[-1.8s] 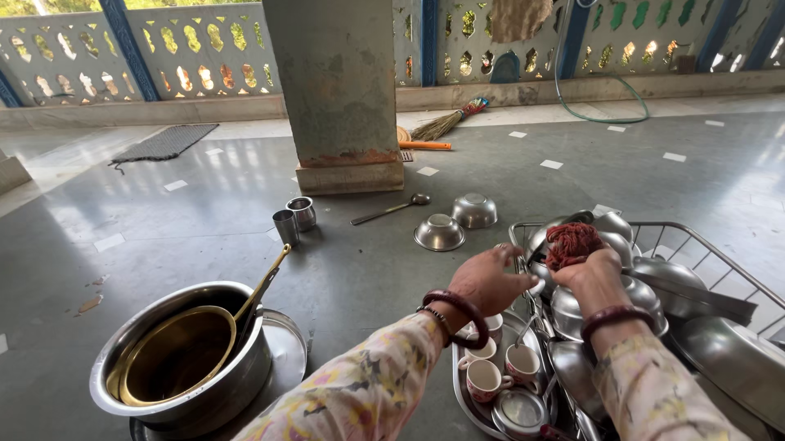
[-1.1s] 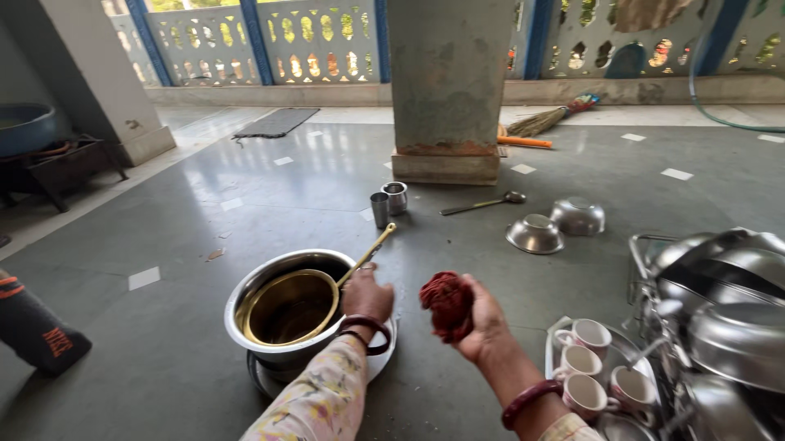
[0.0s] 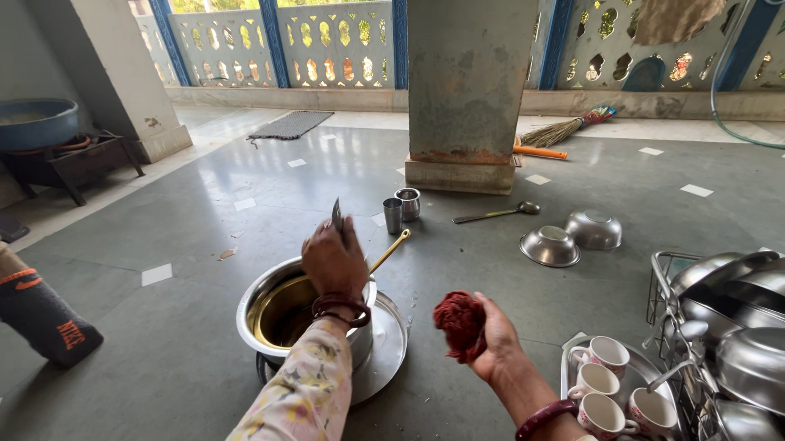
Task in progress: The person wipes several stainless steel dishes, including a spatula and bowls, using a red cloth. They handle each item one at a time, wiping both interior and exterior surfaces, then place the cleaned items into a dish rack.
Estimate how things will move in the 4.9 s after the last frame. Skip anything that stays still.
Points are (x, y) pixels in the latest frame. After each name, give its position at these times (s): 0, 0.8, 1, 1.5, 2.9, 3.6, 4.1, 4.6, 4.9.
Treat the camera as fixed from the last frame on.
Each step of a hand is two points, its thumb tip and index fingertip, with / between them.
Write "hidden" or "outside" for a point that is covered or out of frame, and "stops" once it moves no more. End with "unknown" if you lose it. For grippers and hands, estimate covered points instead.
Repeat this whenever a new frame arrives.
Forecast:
red cloth: (460, 323) (497, 387) (467, 351) (491, 379) (477, 382) (466, 378) (503, 383) (505, 397) (478, 378)
steel spatula: (337, 223) (475, 361) (467, 354) (473, 366) (485, 370) (503, 370) (509, 369) (500, 374) (519, 379)
left hand: (350, 215)/(348, 232) (461, 333)/(468, 358) (455, 324)/(476, 348) (441, 339)/(451, 353) (443, 343)/(460, 362) (457, 351)/(452, 326) (485, 354)/(483, 350) (451, 346)/(461, 335) (457, 343)/(474, 350)
right hand: (480, 294)/(460, 299) (492, 366)/(485, 368) (465, 385)/(461, 357) (486, 389)/(485, 378) (468, 390)/(476, 379) (464, 389)/(460, 370) (498, 389)/(502, 374) (496, 387)/(500, 381) (480, 383)/(477, 376)

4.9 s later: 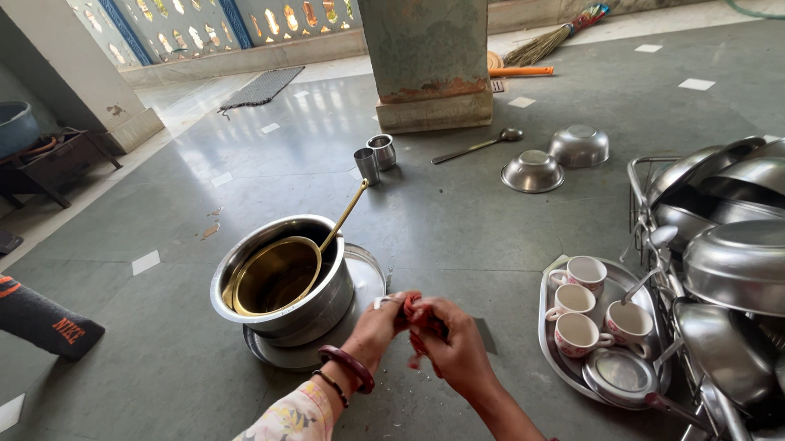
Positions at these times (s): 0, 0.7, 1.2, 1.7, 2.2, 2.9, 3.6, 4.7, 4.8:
red cloth: (416, 323) (411, 322) (428, 342) (452, 330) (491, 293) (450, 306) (497, 303) (504, 304) (505, 298)
steel spatula: (439, 322) (454, 325) (474, 317) (430, 345) (447, 324) (431, 325) (463, 318) (474, 329) (472, 323)
left hand: (399, 292)/(420, 296) (398, 280)/(431, 310) (419, 304)/(435, 336) (406, 361)/(412, 352) (413, 351)/(420, 353) (430, 342)/(430, 340) (411, 342)/(417, 354) (422, 340)/(425, 343) (422, 336)/(421, 351)
right hand: (418, 329)/(416, 322) (411, 328)/(409, 324) (424, 325)/(422, 329) (446, 330)/(448, 332) (478, 297)/(485, 293) (443, 317)/(444, 304) (510, 286)/(487, 279) (527, 276)/(503, 279) (534, 281)/(497, 274)

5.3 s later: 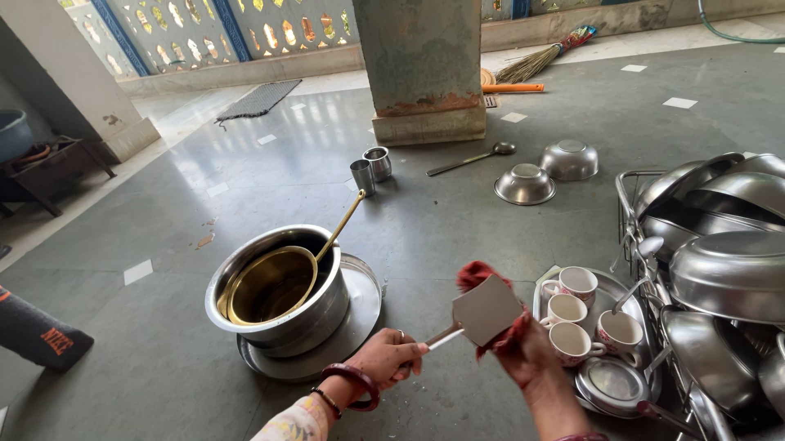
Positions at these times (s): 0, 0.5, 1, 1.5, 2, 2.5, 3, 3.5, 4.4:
red cloth: (488, 300) (461, 321) (469, 320) (456, 320) (429, 322) (427, 331) (424, 340) (420, 338) (505, 330)
steel spatula: (470, 321) (465, 297) (479, 299) (429, 305) (418, 313) (415, 323) (408, 342) (405, 342) (441, 267)
left hand: (426, 344)/(415, 369) (438, 332)/(440, 355) (456, 330)/(442, 334) (431, 301)/(433, 311) (407, 313)/(403, 312) (404, 330)/(400, 313) (393, 337)/(384, 321) (388, 337)/(384, 327) (404, 269)/(413, 273)
right hand: (514, 286)/(481, 268) (498, 298)/(455, 291) (474, 302)/(461, 295) (448, 324)/(455, 309) (433, 343)/(428, 328) (443, 342)/(433, 327) (430, 342)/(424, 336) (435, 349)/(426, 335) (535, 276)/(503, 287)

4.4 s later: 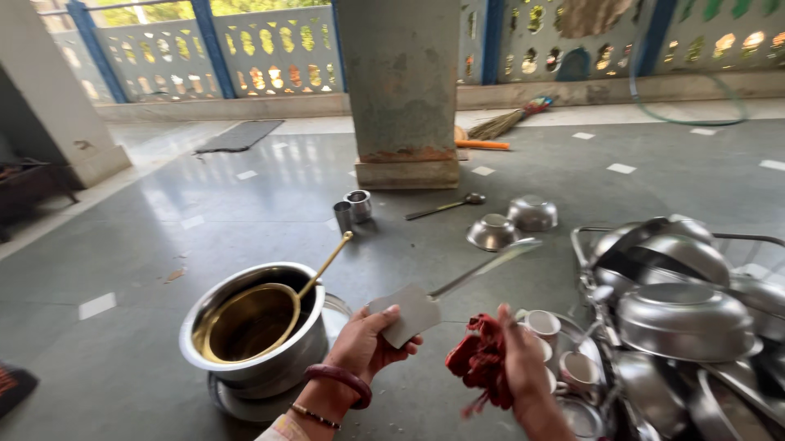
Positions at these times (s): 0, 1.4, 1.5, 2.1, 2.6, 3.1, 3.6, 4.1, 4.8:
red cloth: (481, 360) (602, 220) (601, 235) (591, 257) (507, 270) (476, 256) (488, 257) (438, 302) (432, 367)
steel spatula: (429, 300) (643, 172) (636, 180) (583, 211) stops
steel bowl: (493, 233) (493, 233) (493, 233) (493, 233) (493, 233) (493, 233) (501, 204) (461, 260) (413, 355)
left hand: (392, 304)/(398, 308) (541, 243)/(524, 228) (529, 243)/(513, 232) (520, 248)/(509, 245) (479, 237)/(474, 231) (431, 241)/(431, 230) (432, 261)/(431, 251) (403, 270)/(390, 271) (398, 304)/(393, 312)
right hand: (506, 310)/(478, 321) (622, 191)/(629, 191) (614, 200)/(623, 200) (572, 244)/(595, 231) (498, 249)/(503, 240) (477, 231)/(476, 222) (479, 235)/(482, 218) (431, 283)/(431, 282) (430, 329)/(435, 328)

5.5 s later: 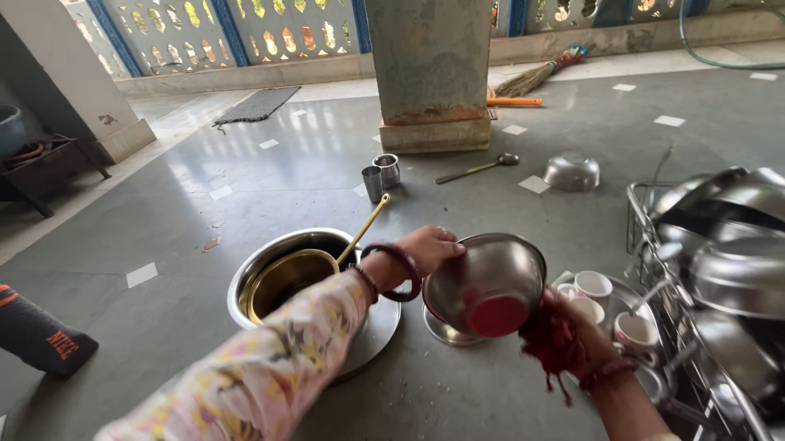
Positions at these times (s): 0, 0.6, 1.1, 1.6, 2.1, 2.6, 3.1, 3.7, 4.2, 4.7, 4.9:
red cloth: (552, 339) (509, 329) (409, 328) (462, 344) (434, 341) (458, 361) (458, 369) (461, 370) (397, 343) (469, 379) (459, 391)
steel bowl: (485, 285) (433, 319) (439, 342) (436, 363) (430, 359) (435, 354) (436, 366) (434, 368) (417, 356) (433, 361) (421, 347)
left hand: (465, 249)/(462, 250) (407, 299)/(412, 291) (380, 330)/(413, 337) (397, 339)/(413, 349) (411, 347)/(409, 377) (412, 357)/(416, 357) (418, 352)/(416, 377) (410, 353)/(406, 382) (386, 348)/(403, 358) (396, 347)/(388, 379) (376, 343)/(382, 360)
right hand: (550, 294)/(531, 298) (527, 305)/(515, 288) (392, 388)/(390, 349) (464, 314)/(456, 315) (426, 345)/(430, 323) (457, 340)/(454, 326) (453, 339)/(451, 330) (446, 340)/(443, 327) (386, 380)/(385, 367) (480, 339)/(462, 345) (471, 346)/(458, 373)

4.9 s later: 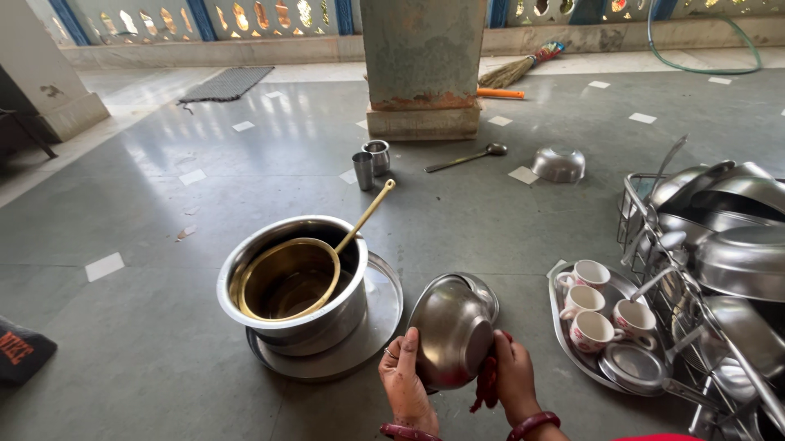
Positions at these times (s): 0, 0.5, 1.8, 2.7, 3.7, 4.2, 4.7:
red cloth: (488, 377) (516, 350) (493, 406) (457, 330) (520, 348) (459, 350) (485, 324)
steel bowl: (450, 333) (470, 323) (451, 346) (450, 357) (478, 357) (425, 324) (452, 352)
left hand: (409, 330)/(417, 349) (425, 342)/(435, 316) (426, 343)/(424, 336) (429, 336)/(446, 351) (449, 347)/(443, 380) (415, 345)/(420, 333) (421, 345)/(424, 334)
right hand: (500, 331)/(484, 358) (524, 313)/(518, 299) (494, 339)/(498, 336) (451, 373)/(448, 350) (526, 327)/(505, 319) (447, 370)/(461, 336) (492, 333)/(486, 316)

